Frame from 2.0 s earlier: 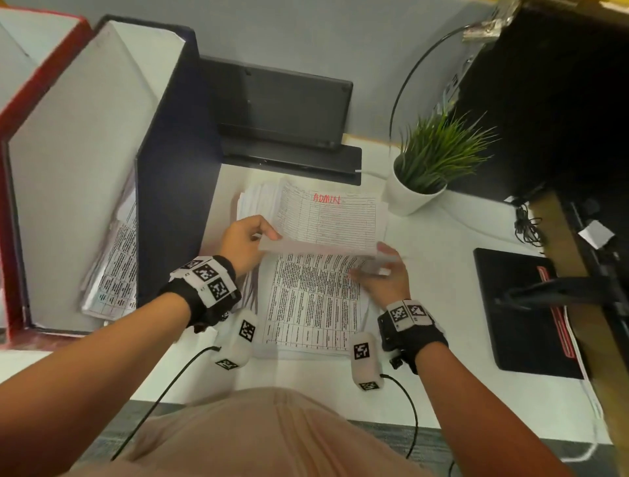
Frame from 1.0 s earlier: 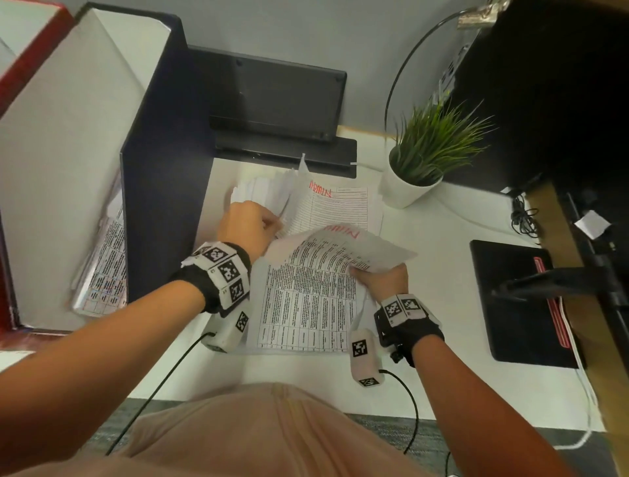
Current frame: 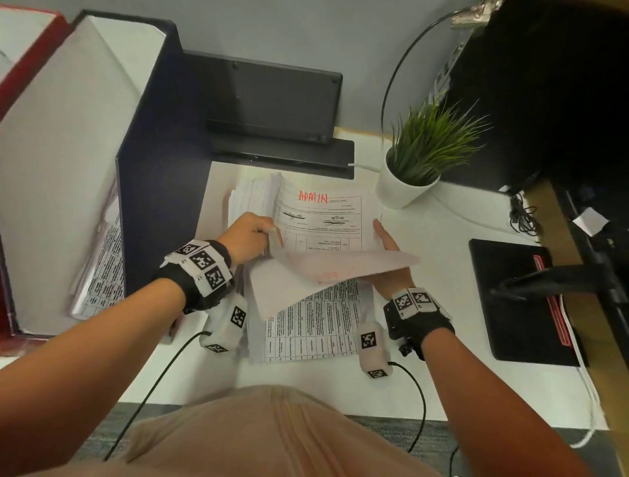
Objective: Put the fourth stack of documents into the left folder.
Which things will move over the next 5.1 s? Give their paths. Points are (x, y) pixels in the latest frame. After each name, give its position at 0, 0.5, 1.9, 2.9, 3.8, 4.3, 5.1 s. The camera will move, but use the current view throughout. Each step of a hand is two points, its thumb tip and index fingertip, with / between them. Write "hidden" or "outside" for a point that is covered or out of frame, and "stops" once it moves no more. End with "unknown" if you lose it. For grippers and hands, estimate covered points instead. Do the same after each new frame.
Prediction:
paper stack marked ADMIN: (316, 285) (314, 292) (322, 268) (327, 206) outside (100, 205) (103, 267)
left hand: (259, 241)/(279, 249) (270, 208)/(264, 228) (259, 180)/(287, 207) (296, 210)/(289, 191) outside (92, 219)/(86, 203) (102, 79)/(116, 64)
right hand: (356, 259)/(371, 227) (362, 266)/(368, 271) (364, 240)/(370, 242) (354, 220)/(370, 201) (356, 246)/(367, 230) (353, 277)/(377, 255) (353, 279)/(373, 256)

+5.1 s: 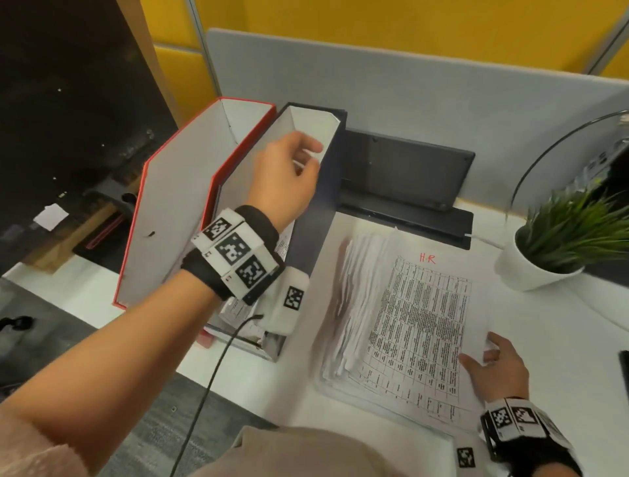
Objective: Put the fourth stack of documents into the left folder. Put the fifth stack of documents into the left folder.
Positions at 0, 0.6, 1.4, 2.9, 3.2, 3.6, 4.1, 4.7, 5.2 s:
paper stack marked HR: (421, 329) (421, 329) (419, 330) (423, 334) (420, 336) (415, 341) (419, 339) (416, 342) (415, 343)
left hand: (312, 154)/(322, 145) (388, 291)/(372, 293) (371, 282)/(376, 281) (382, 266)/(388, 270) (375, 260)/(384, 276) (366, 284)/(367, 285) (385, 274)/(390, 276) (380, 272)/(372, 281) (365, 283)/(363, 285)
right hand: (459, 355)/(485, 336) (449, 363)/(478, 333) (452, 338)/(499, 312) (460, 343)/(502, 333) (464, 349)/(477, 355) (463, 352)/(472, 355) (456, 348)/(479, 352) (464, 355)/(474, 350) (471, 358)/(476, 346)

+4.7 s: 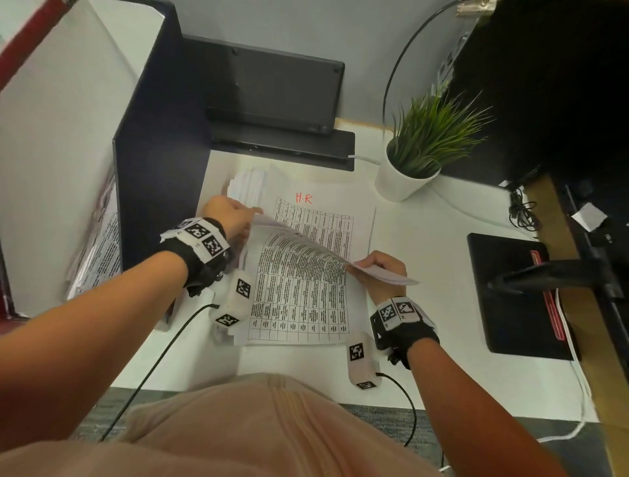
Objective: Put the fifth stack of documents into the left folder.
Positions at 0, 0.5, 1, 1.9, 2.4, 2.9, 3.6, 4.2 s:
paper stack marked HR: (303, 270) (303, 272) (308, 271) (324, 233) (340, 197) (331, 171) outside outside
left hand: (262, 208)/(256, 220) (250, 224)/(249, 227) (271, 226)/(263, 222) (286, 211)/(285, 188) (293, 183)/(294, 166) (288, 196)/(281, 204) outside outside
right hand: (353, 270)/(358, 263) (359, 270)/(360, 259) (360, 267)/(368, 269) (371, 220)/(379, 207) (371, 206)/(391, 188) (359, 205)/(373, 189) (345, 263)/(365, 244) (341, 273)/(369, 245)

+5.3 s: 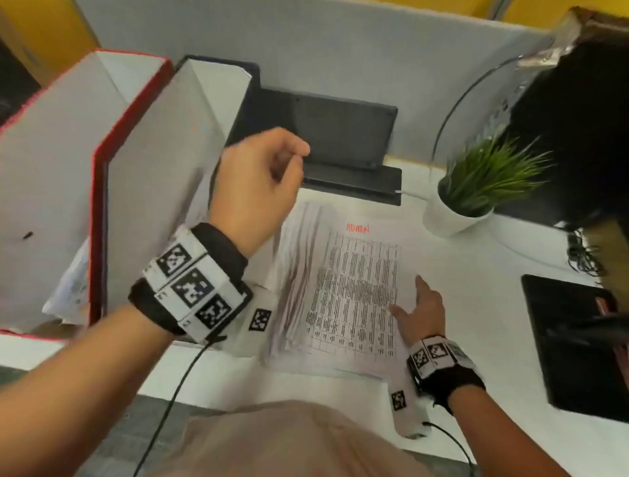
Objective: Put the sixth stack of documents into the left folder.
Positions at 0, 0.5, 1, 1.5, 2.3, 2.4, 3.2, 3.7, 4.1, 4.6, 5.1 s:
second paper stack marked ADMIN: (354, 293) (354, 293) (354, 294) (351, 306) (361, 302) (360, 303) (358, 314) (365, 306) (363, 306) (363, 321) (365, 317)
left hand: (295, 157)/(307, 151) (321, 255)/(308, 262) (312, 249)/(320, 247) (314, 243)/(309, 255) (315, 248)/(324, 249) (316, 256)/(329, 257) (324, 261)/(309, 262) (321, 247)/(323, 250) (309, 252)/(320, 256) (330, 257)/(312, 265) (332, 259)/(338, 255)
right hand: (391, 306)/(420, 278) (389, 307)/(416, 277) (380, 296)/(422, 262) (407, 306)/(410, 304) (401, 293)/(418, 282) (402, 292)/(426, 275) (417, 306)/(423, 310) (404, 293)/(417, 287) (408, 298)/(412, 298) (418, 303)/(428, 308) (419, 304)/(429, 305)

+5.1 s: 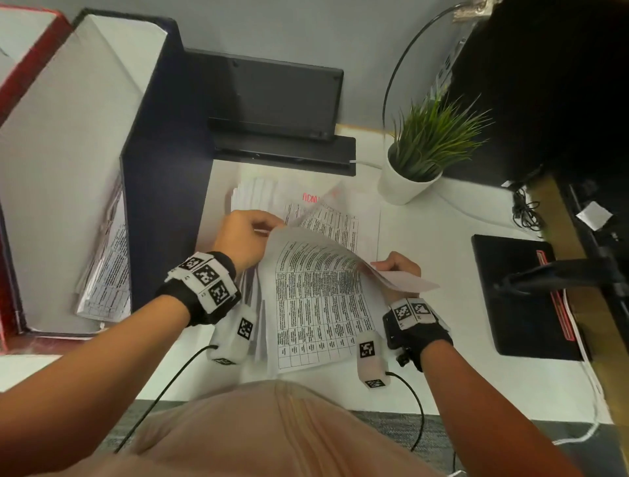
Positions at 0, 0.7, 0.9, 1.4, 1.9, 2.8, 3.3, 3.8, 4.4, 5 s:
second paper stack marked ADMIN: (317, 290) (317, 290) (318, 293) (321, 293) (324, 297) (327, 297) (324, 292) (338, 234) (334, 194) (240, 130)
left hand: (281, 235)/(285, 230) (255, 221)/(266, 227) (270, 230)/(256, 239) (264, 228)/(268, 240) (262, 246)/(269, 244) (283, 231)/(280, 225) (258, 248)/(270, 247) (296, 215)/(295, 198) (288, 193)/(287, 176) (209, 125)/(188, 130)
right hand: (373, 271)/(381, 271) (365, 267)/(371, 269) (370, 274)/(374, 271) (376, 272)/(378, 272) (389, 263)/(391, 242) (374, 273)/(380, 276) (365, 264)/(387, 246) (384, 210)/(389, 202) (366, 194)/(383, 183) (360, 191)/(364, 178)

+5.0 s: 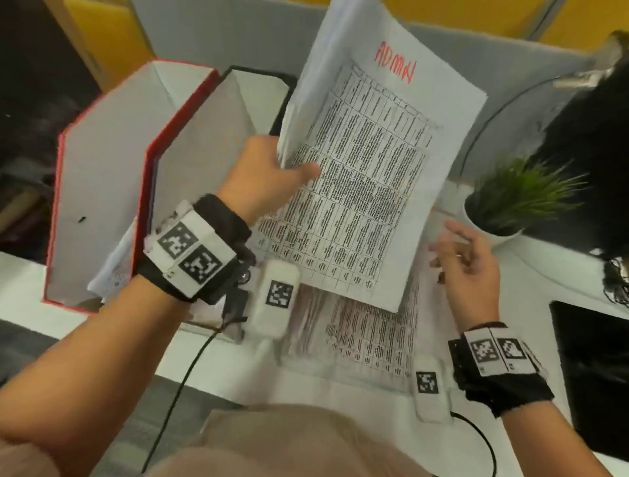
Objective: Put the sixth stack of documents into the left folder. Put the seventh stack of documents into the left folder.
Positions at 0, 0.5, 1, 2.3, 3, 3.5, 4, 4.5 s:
second paper stack marked ADMIN: (359, 172) (227, 173) (230, 213) (212, 263) stops
second paper stack marked HR: (369, 334) (369, 334) (369, 334) (369, 334) (374, 308) (373, 316) (380, 310) (376, 316)
left hand: (322, 163)/(301, 165) (192, 174)/(173, 165) (218, 236)/(210, 230) (338, 259)/(327, 266) (333, 250)/(346, 248) (342, 260)/(324, 256) (340, 249)/(348, 252) (335, 252)/(316, 259)
right hand: (442, 235)/(447, 224) (411, 298)/(440, 280) (405, 315)/(439, 289) (395, 317)/(437, 289) (415, 301)/(426, 296) (428, 313)/(432, 311) (416, 304)/(444, 291) (431, 317)/(444, 319)

